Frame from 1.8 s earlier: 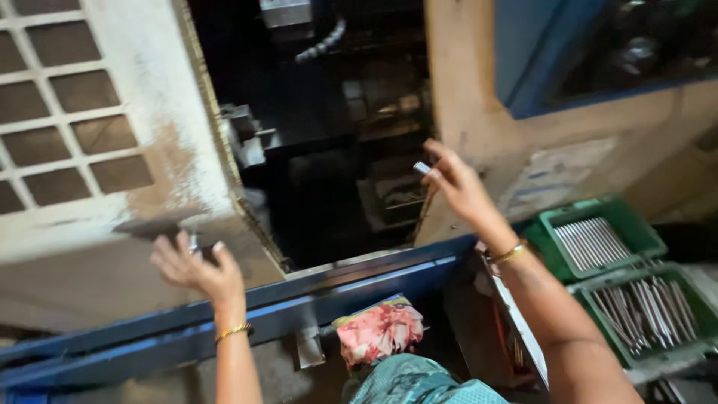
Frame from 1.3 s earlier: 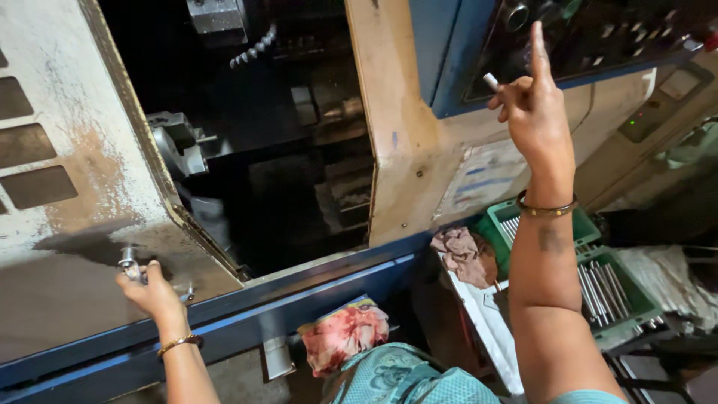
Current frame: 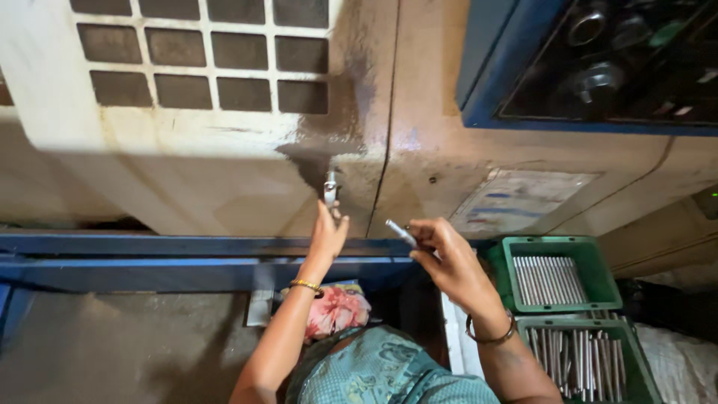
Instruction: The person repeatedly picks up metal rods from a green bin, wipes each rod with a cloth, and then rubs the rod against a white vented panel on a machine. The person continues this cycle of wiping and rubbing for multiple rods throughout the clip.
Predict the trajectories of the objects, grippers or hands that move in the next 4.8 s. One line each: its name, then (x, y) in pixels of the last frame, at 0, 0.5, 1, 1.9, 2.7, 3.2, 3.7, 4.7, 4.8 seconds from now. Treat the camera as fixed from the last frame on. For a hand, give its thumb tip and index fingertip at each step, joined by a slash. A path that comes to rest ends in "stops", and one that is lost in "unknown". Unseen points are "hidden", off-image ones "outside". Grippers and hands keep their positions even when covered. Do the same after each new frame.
white sliding machine door with grid window: (215, 109) (235, 122) stops
shiny metal rod: (405, 235) (340, 245) (299, 246) (295, 253) (339, 292) (387, 291) (490, 294) (499, 287) (499, 285)
left hand: (347, 213)/(332, 194) (323, 240)/(335, 223) (303, 251)/(300, 242) (242, 267)/(237, 254) (344, 293)/(332, 278) (389, 280)/(379, 281) (476, 304)/(489, 288) (470, 324)/(481, 318) (476, 320)/(486, 316)
right hand: (412, 255)/(413, 227) (365, 254)/(362, 224) (326, 248)/(322, 224) (299, 262)/(296, 255) (340, 293)/(338, 286) (380, 293)/(377, 287) (480, 304)/(484, 288) (497, 284)/(494, 273) (500, 284)/(495, 273)

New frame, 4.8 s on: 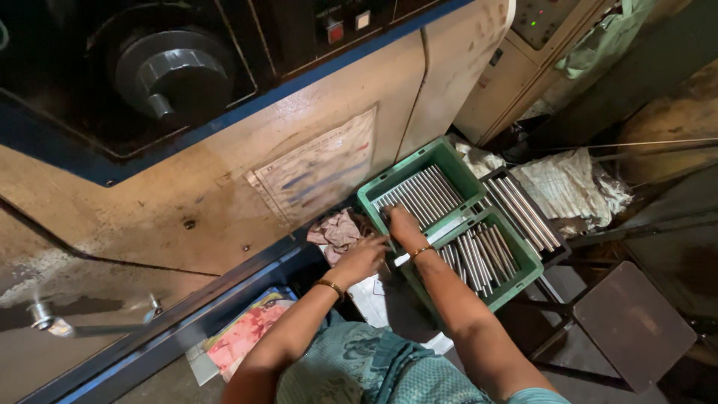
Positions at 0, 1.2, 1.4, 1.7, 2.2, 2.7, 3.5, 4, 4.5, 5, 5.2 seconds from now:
steel rod: hidden hidden hidden hidden hidden hidden hidden (486, 257) (430, 212) (339, 259) (291, 284)
pinkish-brown wiping cloth: (337, 233) (327, 245) (308, 278) (282, 290) (302, 290) (311, 251) (392, 251) (410, 265) (377, 253) (281, 278) (144, 272)
left hand: (382, 261)/(390, 251) (307, 309)/(320, 274) (291, 310)/(302, 288) (263, 317)/(248, 292) (298, 274)/(306, 272) (314, 237)/(315, 238) (409, 238)/(412, 235) (416, 253)/(418, 240) (371, 231)/(378, 223) (269, 238)/(272, 229) (120, 245)/(126, 237)
right hand: (387, 214)/(379, 206) (397, 239)/(371, 228) (340, 233)/(307, 228) (284, 253)/(296, 251) (305, 270)/(300, 253) (330, 303)/(331, 265) (412, 259)/(408, 256) (480, 265)/(487, 261) (444, 244)/(434, 256) (331, 294)/(334, 297) (315, 308)/(319, 322)

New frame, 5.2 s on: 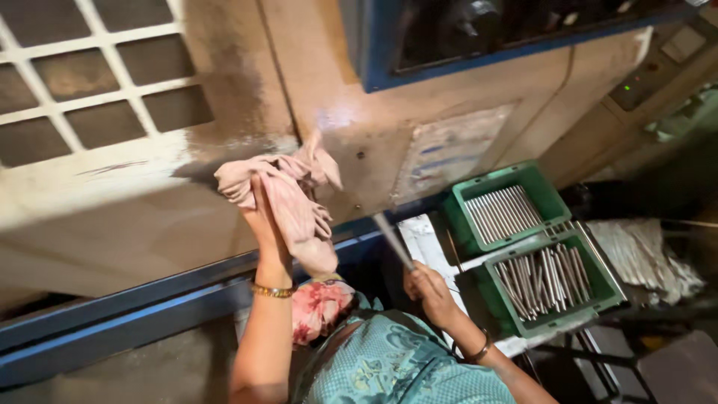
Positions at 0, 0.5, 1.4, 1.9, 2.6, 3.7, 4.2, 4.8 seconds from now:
steel rod: (396, 245) (327, 238) (383, 274) (551, 248) (495, 226) (347, 257) (283, 279) (252, 260)
pinkish-brown wiping cloth: (289, 202) (329, 272) (358, 311) (411, 260) (412, 243) stops
left hand: (277, 177)/(278, 174) (325, 244)/(330, 241) (376, 302)/(377, 272) (408, 231)/(404, 224) (458, 207)/(462, 204) (317, 257)/(308, 258) (250, 300)/(240, 293) (247, 292)/(242, 272)
right hand: (415, 269)/(412, 284) (351, 269)/(352, 250) (375, 272)/(363, 266) (608, 253)/(592, 238) (487, 231)/(494, 205) (344, 268)/(335, 241) (283, 290)/(273, 270) (260, 235)/(249, 225)

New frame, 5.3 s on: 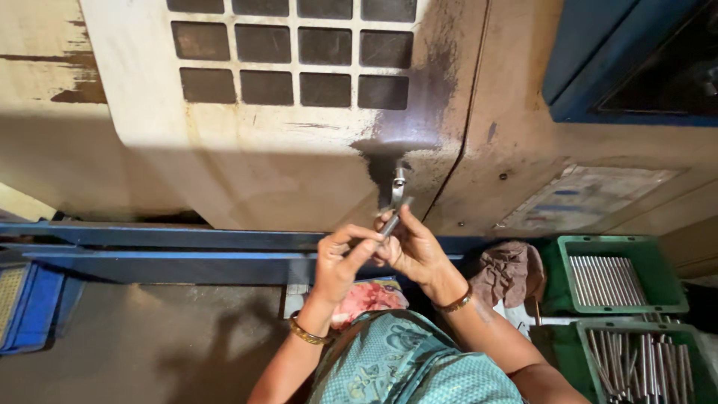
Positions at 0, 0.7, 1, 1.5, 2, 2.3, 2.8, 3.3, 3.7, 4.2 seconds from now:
steel rod: (393, 222) (500, 140) (471, 116) (468, 119) (460, 117) (456, 118) (451, 127) (450, 138) (437, 185) (412, 215)
left hand: (372, 243)/(377, 240) (408, 172)/(395, 176) (415, 96)/(413, 69) (433, 78)/(410, 19) (430, 74)/(409, 18) (427, 78)/(407, 26) (415, 156)/(410, 113) (410, 189)/(413, 168) (407, 205)/(418, 193) (428, 228)/(428, 206)
right hand: (407, 208)/(386, 216) (488, 140)/(477, 117) (453, 107)/(461, 89) (442, 116)/(459, 92) (437, 114)/(449, 92) (434, 115)/(445, 92) (422, 128)/(453, 93) (429, 137)/(449, 107) (461, 155)/(419, 170) (404, 180)/(367, 218)

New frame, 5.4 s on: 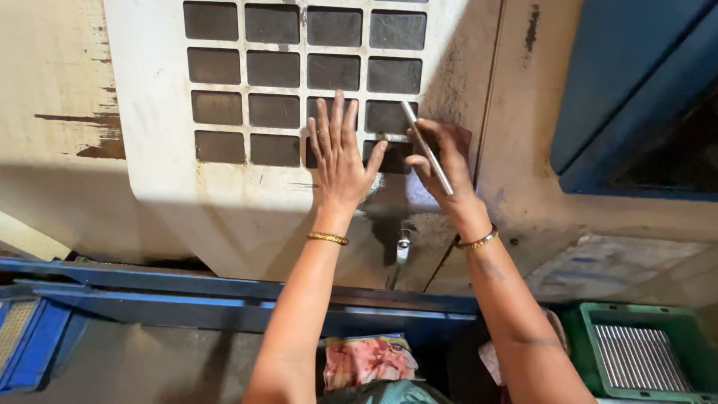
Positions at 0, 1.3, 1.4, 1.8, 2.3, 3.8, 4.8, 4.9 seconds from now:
steel rod: (427, 148) (398, 161) (395, 165) (412, 146) (416, 133) (414, 179) (467, 269) (461, 277)
left hand: (385, 141)/(349, 100) (350, 136)/(335, 104) (348, 137)/(335, 104) (350, 137)/(336, 104) (353, 136)/(343, 107) (366, 176)/(367, 156) (426, 300)/(426, 278) (444, 324)/(448, 298)
right hand: (400, 159)/(422, 122) (379, 183)/(383, 150) (375, 188)/(377, 156) (389, 157)/(398, 131) (389, 139)/(408, 111) (404, 178)/(395, 171) (479, 244)/(445, 261) (476, 239)/(443, 268)

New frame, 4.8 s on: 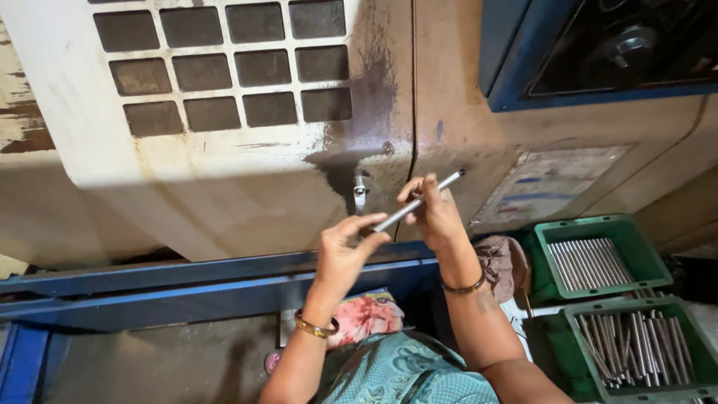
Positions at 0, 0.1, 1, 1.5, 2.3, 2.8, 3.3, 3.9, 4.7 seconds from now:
steel rod: (417, 202) (412, 211) (394, 212) (416, 151) (423, 102) (421, 113) (419, 119) (417, 118) (424, 109)
left hand: (384, 237)/(381, 217) (402, 254)/(401, 230) (373, 249)/(377, 241) (378, 197)/(383, 165) (369, 195)/(393, 171) (348, 134)/(366, 112) (353, 90)/(344, 47) (352, 92)/(344, 47) (346, 117)/(337, 74)
right hand: (425, 177)/(398, 200) (423, 173)/(398, 207) (400, 182)/(371, 199) (416, 145)/(396, 141) (400, 112)/(414, 80) (398, 131)/(405, 96) (400, 127)/(412, 94) (398, 127)/(410, 96) (414, 108)/(418, 89)

